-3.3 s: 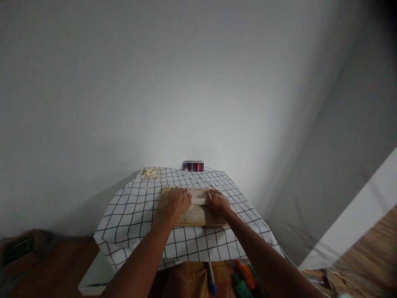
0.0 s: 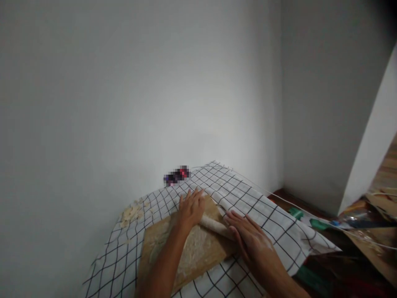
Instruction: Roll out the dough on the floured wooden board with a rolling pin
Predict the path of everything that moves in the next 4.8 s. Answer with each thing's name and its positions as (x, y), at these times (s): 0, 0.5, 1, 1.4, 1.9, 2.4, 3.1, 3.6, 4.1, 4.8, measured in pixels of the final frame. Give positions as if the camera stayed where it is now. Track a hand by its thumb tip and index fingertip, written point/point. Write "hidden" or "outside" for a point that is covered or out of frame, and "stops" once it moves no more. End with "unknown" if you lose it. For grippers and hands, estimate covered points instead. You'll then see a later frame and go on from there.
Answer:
wooden rolling pin: (215, 226) (218, 219) (209, 232) (207, 237) (217, 224) (219, 211) (183, 240) (165, 277) (187, 250) (168, 286)
left hand: (202, 198)/(203, 190) (208, 192)/(211, 187) (197, 204)/(202, 196) (193, 207)/(197, 201) unknown
right hand: (231, 230)/(221, 220) (238, 221)/(228, 208) (230, 249)/(216, 231) (221, 257)/(207, 245) (234, 229)/(230, 228) (233, 216)/(234, 219) (206, 271)/(206, 251) outside/(184, 282) (194, 272)/(198, 260) outside

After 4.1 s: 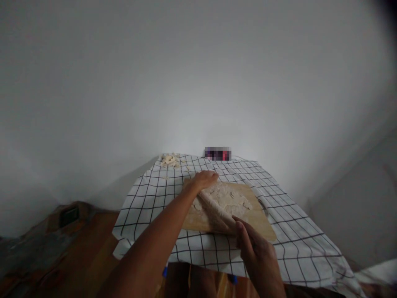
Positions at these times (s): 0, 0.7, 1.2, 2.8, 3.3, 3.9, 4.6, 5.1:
wooden rolling pin: (217, 209) (197, 222) (204, 217) (224, 208) (207, 213) (208, 210) (227, 202) (224, 203)
left hand: (217, 175)/(217, 182) (195, 185)/(200, 184) (204, 179)/(203, 183) (220, 176)/(216, 180) (200, 181)/(205, 181) (201, 181)/(199, 178) (219, 173)/(217, 176) (220, 173)/(217, 175)
right hand: (238, 226)/(229, 221) (209, 262)/(205, 234) (223, 250)/(215, 230) (243, 227)/(236, 217) (224, 247)/(208, 227) (232, 238)/(223, 224) (247, 214)/(238, 206) (244, 221)/(234, 209)

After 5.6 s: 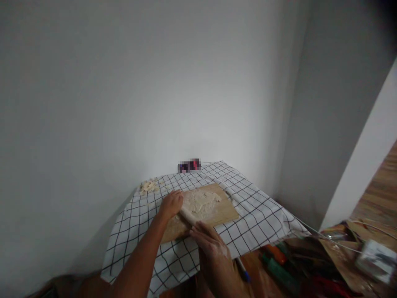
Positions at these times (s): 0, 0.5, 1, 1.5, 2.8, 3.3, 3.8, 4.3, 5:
wooden rolling pin: (189, 219) (180, 224) (174, 228) (186, 227) (207, 218) (210, 211) (203, 218) (188, 226) (203, 218)
left hand: (178, 200)/(183, 198) (169, 205)/(173, 200) (164, 203)/(168, 198) unknown
right hand: (203, 243)/(187, 234) (194, 254)/(178, 242) (185, 262)/(175, 245) (195, 252)/(187, 235) (216, 228)/(213, 223) (221, 223)/(217, 220) (212, 233)/(205, 225) (200, 246)/(190, 235) (210, 237)/(201, 229)

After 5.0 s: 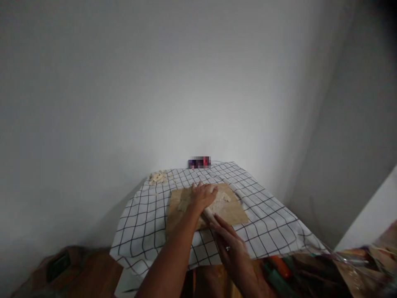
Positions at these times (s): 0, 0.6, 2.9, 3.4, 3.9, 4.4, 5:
wooden rolling pin: (210, 216) (220, 213) (225, 217) (207, 217) (227, 206) (229, 211) (230, 173)
left hand: (218, 187)/(215, 187) (229, 184)/(224, 189) (230, 184)/(227, 189) (203, 191)/(208, 189) (189, 205)/(196, 201) (192, 208)/(199, 204) (193, 207)/(199, 206)
right hand: (217, 235)/(208, 226) (223, 234)/(218, 219) unknown

